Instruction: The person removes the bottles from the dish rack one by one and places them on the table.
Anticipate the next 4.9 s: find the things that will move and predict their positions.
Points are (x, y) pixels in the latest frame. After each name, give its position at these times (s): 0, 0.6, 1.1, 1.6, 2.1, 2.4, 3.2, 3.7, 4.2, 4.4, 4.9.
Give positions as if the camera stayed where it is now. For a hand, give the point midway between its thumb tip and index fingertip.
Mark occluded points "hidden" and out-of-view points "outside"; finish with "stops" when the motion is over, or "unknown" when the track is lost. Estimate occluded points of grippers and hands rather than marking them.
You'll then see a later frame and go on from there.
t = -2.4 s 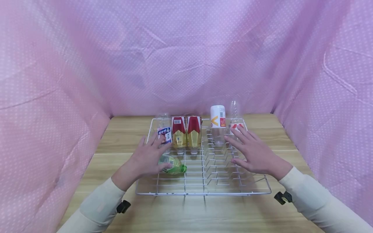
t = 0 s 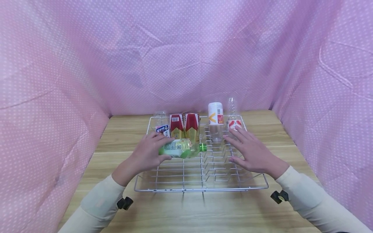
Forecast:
green tea bottle: (180, 148) (182, 142) (186, 140) (193, 141) (194, 141) (194, 142) (206, 137) (224, 131) (246, 124) (250, 124) (271, 116)
left hand: (171, 150) (176, 144) (181, 143) (189, 146) (191, 147) (191, 148) (176, 146) (157, 145) (156, 147) stops
right hand: (226, 149) (221, 150) (212, 149) (201, 151) (193, 149) (192, 151) (205, 147) (223, 141) (244, 133) (249, 133) (266, 123)

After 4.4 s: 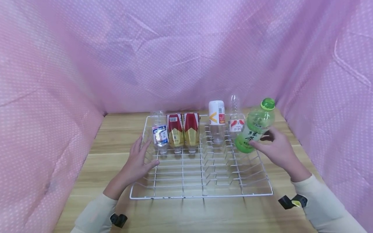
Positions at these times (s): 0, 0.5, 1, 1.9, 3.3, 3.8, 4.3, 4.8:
green tea bottle: (255, 127) (277, 117) (279, 122) (275, 130) (272, 131) stops
right hand: (253, 136) (272, 125) (275, 127) (273, 135) (269, 136) (271, 137) (281, 136) (282, 127)

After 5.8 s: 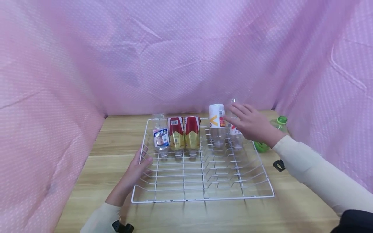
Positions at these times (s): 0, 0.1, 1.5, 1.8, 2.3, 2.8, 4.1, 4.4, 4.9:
clear bottle with white and orange label: (217, 124) (217, 124) (217, 125) (217, 125) (217, 125) (220, 126) (217, 136) (216, 137) (214, 138)
right hand: (231, 121) (228, 122) (216, 124) (216, 123) (216, 124) (221, 126) (218, 135) (218, 137) (217, 138)

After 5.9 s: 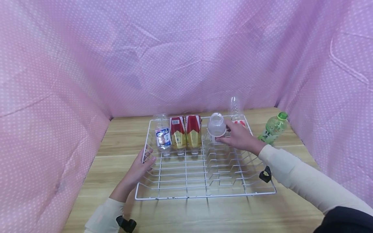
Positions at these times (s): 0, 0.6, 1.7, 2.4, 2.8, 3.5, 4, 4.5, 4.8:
clear bottle with white and orange label: (216, 129) (218, 126) (217, 127) (206, 134) (202, 136) (197, 140) (184, 136) (155, 131) (145, 129)
left hand: (148, 152) (148, 153) (162, 137) (184, 134) (190, 135) (195, 141) (182, 139) (152, 132) (142, 131)
right hand: (216, 134) (217, 130) (215, 132) (203, 138) (199, 140) (194, 145) (216, 148) (242, 149) (248, 149)

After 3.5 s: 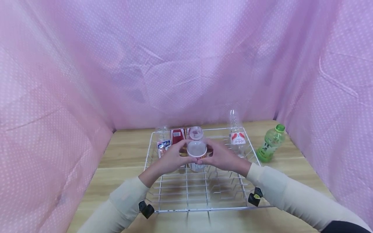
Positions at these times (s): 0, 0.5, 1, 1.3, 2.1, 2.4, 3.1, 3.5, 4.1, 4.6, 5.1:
clear bottle with white and orange label: (197, 150) (184, 146) (156, 140) (147, 139) (132, 138) (130, 139) (137, 145) (141, 147) stops
left hand: (195, 151) (182, 149) (154, 142) (145, 141) (131, 141) (129, 140) (134, 146) (138, 149) stops
right hand: (194, 155) (215, 157) (241, 159) (247, 159) (253, 157) (251, 159) stops

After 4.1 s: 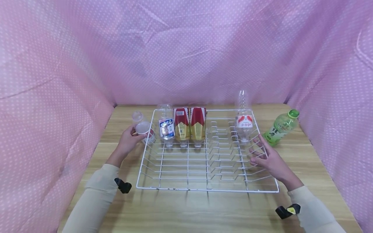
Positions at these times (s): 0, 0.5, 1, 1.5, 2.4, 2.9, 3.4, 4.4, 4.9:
left hand: (140, 130) (140, 131) (139, 131) (137, 136) (147, 119) (196, 111) (224, 114) (247, 117) (245, 116)

